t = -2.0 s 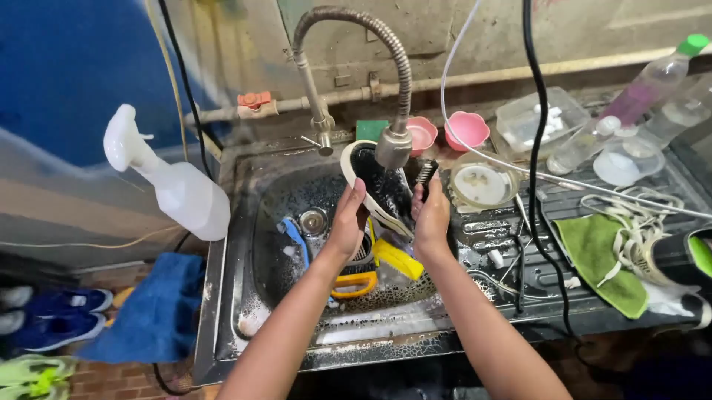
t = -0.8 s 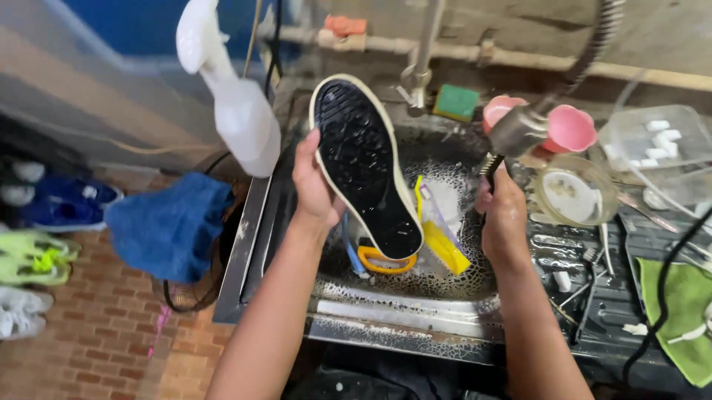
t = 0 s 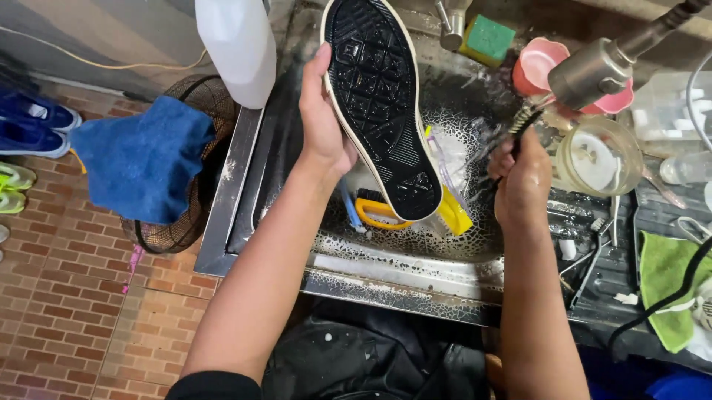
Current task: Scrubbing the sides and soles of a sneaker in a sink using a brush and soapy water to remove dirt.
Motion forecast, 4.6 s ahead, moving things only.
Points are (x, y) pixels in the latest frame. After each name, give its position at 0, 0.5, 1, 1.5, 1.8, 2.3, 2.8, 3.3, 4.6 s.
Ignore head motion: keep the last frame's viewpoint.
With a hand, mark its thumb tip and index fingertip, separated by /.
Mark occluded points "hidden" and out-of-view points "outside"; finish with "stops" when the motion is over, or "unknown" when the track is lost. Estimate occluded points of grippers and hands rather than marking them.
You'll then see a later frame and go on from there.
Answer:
black canvas sneaker with white sole: (380, 106) (383, 99) (368, 92) (360, 90) (365, 90) (386, 110) (407, 93) (384, 123) (392, 134)
black scrub brush with pale bristles: (521, 126) (491, 128) (447, 43) (460, 95) hidden hidden hidden (406, 166) (406, 166)
small white sponge piece: (567, 249) (567, 249) (567, 249) (567, 249) (567, 249) (567, 249) (567, 249) hidden (526, 80)
metal faucet lever: (443, 16) (443, 16) (455, 7) (464, 4) stops
left hand: (327, 49)/(367, 60) (338, 51)/(378, 56) (327, 44)/(360, 42) (316, 41)/(348, 36) (329, 47)/(341, 37) (361, 73)/(368, 87) (385, 78)/(392, 79) (389, 67)/(384, 81) (413, 100)/(406, 93)
right hand: (523, 119)/(513, 150) (509, 130)/(486, 149) (437, 46)/outside (456, 114)/(468, 96) (465, 164)/(454, 160) (415, 170)/(429, 116) (417, 153)/(436, 105) (544, 215)/(557, 205) (528, 87)/(530, 93)

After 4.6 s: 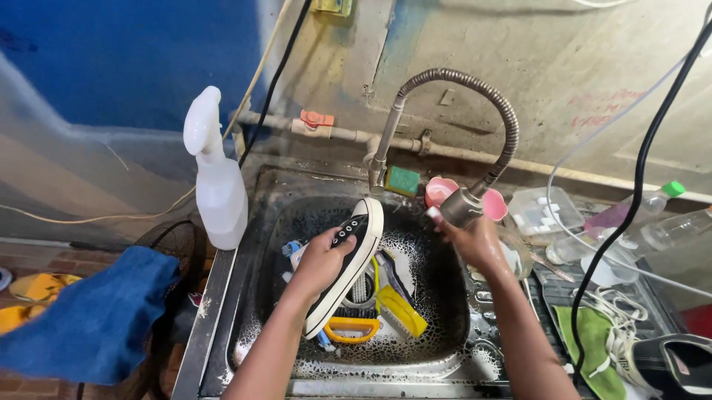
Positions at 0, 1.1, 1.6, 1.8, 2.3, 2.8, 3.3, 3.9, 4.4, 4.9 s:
black canvas sneaker with white sole: (347, 264) (354, 273) (355, 272) (355, 270) (354, 275) (361, 276) (351, 270) (342, 265) (336, 265) (341, 267)
small white sponge piece: (434, 213) (374, 263) (368, 271) (361, 283) (365, 277) (385, 257) (348, 323) (345, 307) (341, 318) (351, 316)
left hand: (359, 239)/(352, 233) (369, 249)/(368, 244) (363, 249)/(358, 239) (360, 250)/(357, 241) (362, 254)/(362, 246) (372, 262)/(374, 240) (365, 249)/(362, 236) (349, 241)/(346, 236) (340, 236)/(336, 232) (346, 241)/(344, 235)
right hand: (435, 220)/(438, 223) (388, 250)/(380, 264) (385, 254)/(381, 269) (374, 274)/(367, 286) (378, 265)/(373, 276) (392, 249)/(395, 255) (350, 308)/(351, 315) (355, 297)/(352, 299) (351, 312)/(356, 311) (352, 307)/(359, 309)

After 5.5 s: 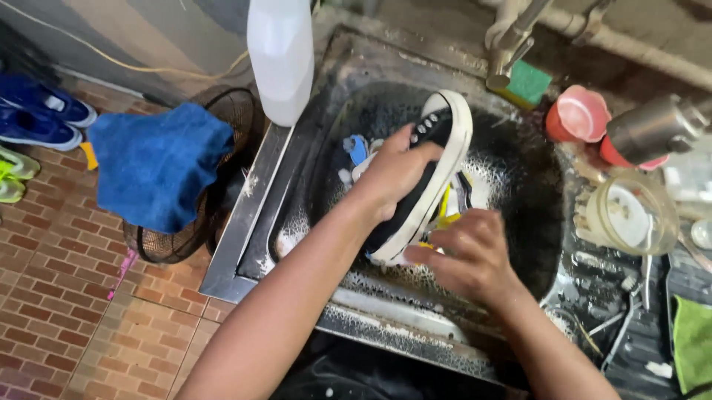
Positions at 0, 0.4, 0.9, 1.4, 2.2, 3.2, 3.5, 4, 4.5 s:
black canvas sneaker with white sole: (423, 178) (428, 179) (441, 182) (450, 184) (443, 181) (440, 181) (444, 189) (447, 191) (441, 190)
small white sponge piece: (400, 257) (451, 179) (472, 181) (518, 170) (533, 163) (525, 158) (522, 157) (517, 157) (508, 153)
left hand: (449, 152)/(440, 136) (449, 160)/(454, 143) (471, 173)/(476, 152) (481, 194)/(472, 196) (467, 212)/(478, 216) (462, 212)/(483, 212) (467, 215)/(485, 220) stops
right hand: (403, 254)/(418, 250) (464, 166)/(467, 181) (492, 168)/(502, 187) (532, 155)/(545, 171) (557, 149)/(569, 156) (556, 155)/(560, 163) (535, 155)/(540, 157) (525, 163)/(527, 164) (516, 160)/(519, 164)

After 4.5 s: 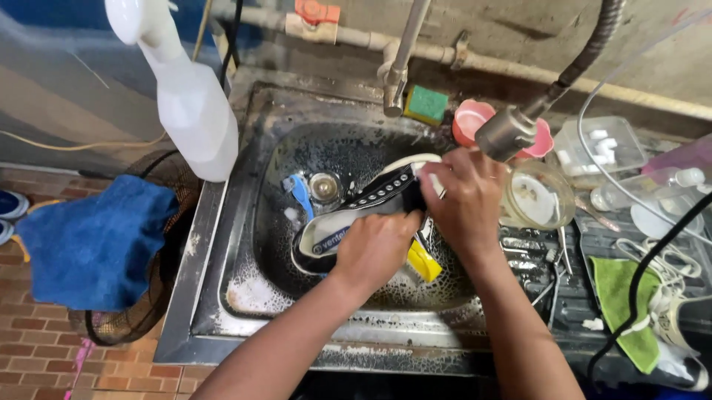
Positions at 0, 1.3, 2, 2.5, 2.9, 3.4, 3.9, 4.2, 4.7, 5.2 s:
black canvas sneaker with white sole: (373, 211) (345, 207) (380, 192) (390, 186) (380, 190) (378, 196) (351, 193) (353, 200) (356, 195) (366, 193)
small white sponge piece: (418, 169) (347, 290) hidden hidden hidden (429, 191) (395, 231) (409, 212) (412, 207) (408, 218)
left hand: (400, 231)/(412, 229) (361, 184)/(360, 173) (404, 189)/(355, 146) (398, 194)/(395, 224) (413, 188)/(393, 209) (400, 180)/(379, 200) (402, 195)/(391, 197) (401, 192)/(389, 194) (386, 182)/(382, 166) (381, 185)/(385, 178)
right hand: (427, 173)/(429, 176) (348, 284)/(351, 285) (411, 202)/(402, 190) (414, 206)/(408, 196) (406, 205)/(394, 198) (438, 184)/(432, 185) (399, 222)/(415, 236) (412, 200)/(433, 211) (422, 194)/(429, 209) (418, 212)/(422, 221)

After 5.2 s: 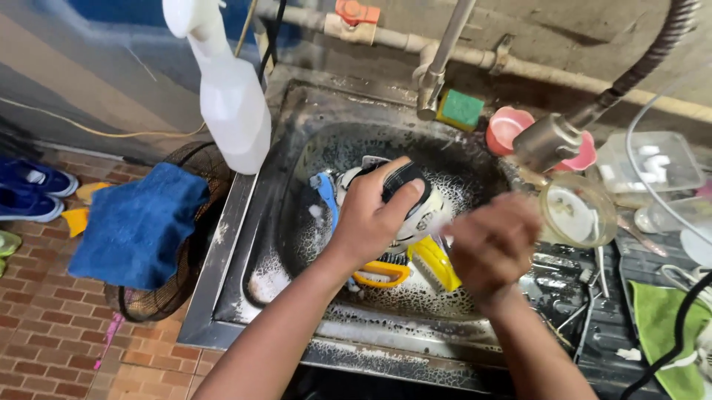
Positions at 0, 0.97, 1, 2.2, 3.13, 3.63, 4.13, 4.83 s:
black canvas sneaker with white sole: (395, 200) (376, 200) (374, 201) (414, 190) (403, 189) (413, 196) (399, 195) (425, 194)
small white sponge piece: (436, 229) hidden hidden (431, 240) (427, 236) (425, 240) (414, 248) (448, 223)
left hand: (412, 193)/(416, 186) (433, 199)/(422, 177) (432, 199)/(421, 177) (422, 209)/(413, 194) (425, 212)/(417, 195) (408, 195)/(405, 195) (418, 198)/(410, 208) (416, 213)/(406, 206)
right hand: (447, 223)/(451, 233) (432, 225)/(446, 233) (426, 231)/(440, 236) (447, 226)/(440, 240) (438, 215)/(442, 229) (450, 227)/(438, 238) (444, 235)/(445, 246) (459, 210)/(451, 222)

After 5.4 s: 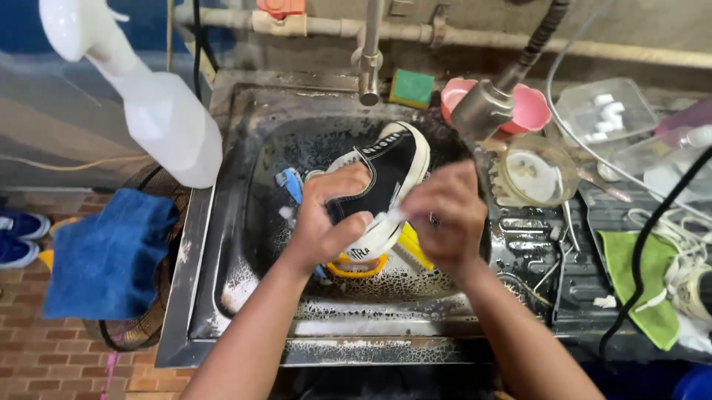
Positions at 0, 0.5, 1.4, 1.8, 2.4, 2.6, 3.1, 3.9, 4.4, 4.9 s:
black canvas sneaker with white sole: (380, 189) (381, 179) (396, 195) (397, 192) (394, 197) (390, 192) (384, 191) (372, 186) (356, 203) (352, 211)
small white sponge piece: (395, 216) (408, 190) (425, 180) (430, 171) (431, 171) (425, 169) (409, 194) (447, 149) (429, 171) (405, 184)
left hand: (376, 204)/(368, 207) (375, 205)/(369, 208) (374, 221)/(367, 222) (379, 221)/(369, 224) (372, 219)/(359, 221) (358, 214)/(355, 219) (358, 208)/(351, 214) (359, 143)/(380, 157) (401, 149)/(396, 165) (388, 151)/(380, 174)
right hand: (406, 197)/(401, 214) (419, 175)/(414, 189) (450, 160)/(437, 176) (445, 165)/(433, 183) (442, 162)/(430, 176) (445, 161)/(435, 175) (434, 169)/(424, 185) (455, 148)/(450, 148) (435, 163)/(433, 172) (423, 166)/(410, 180)

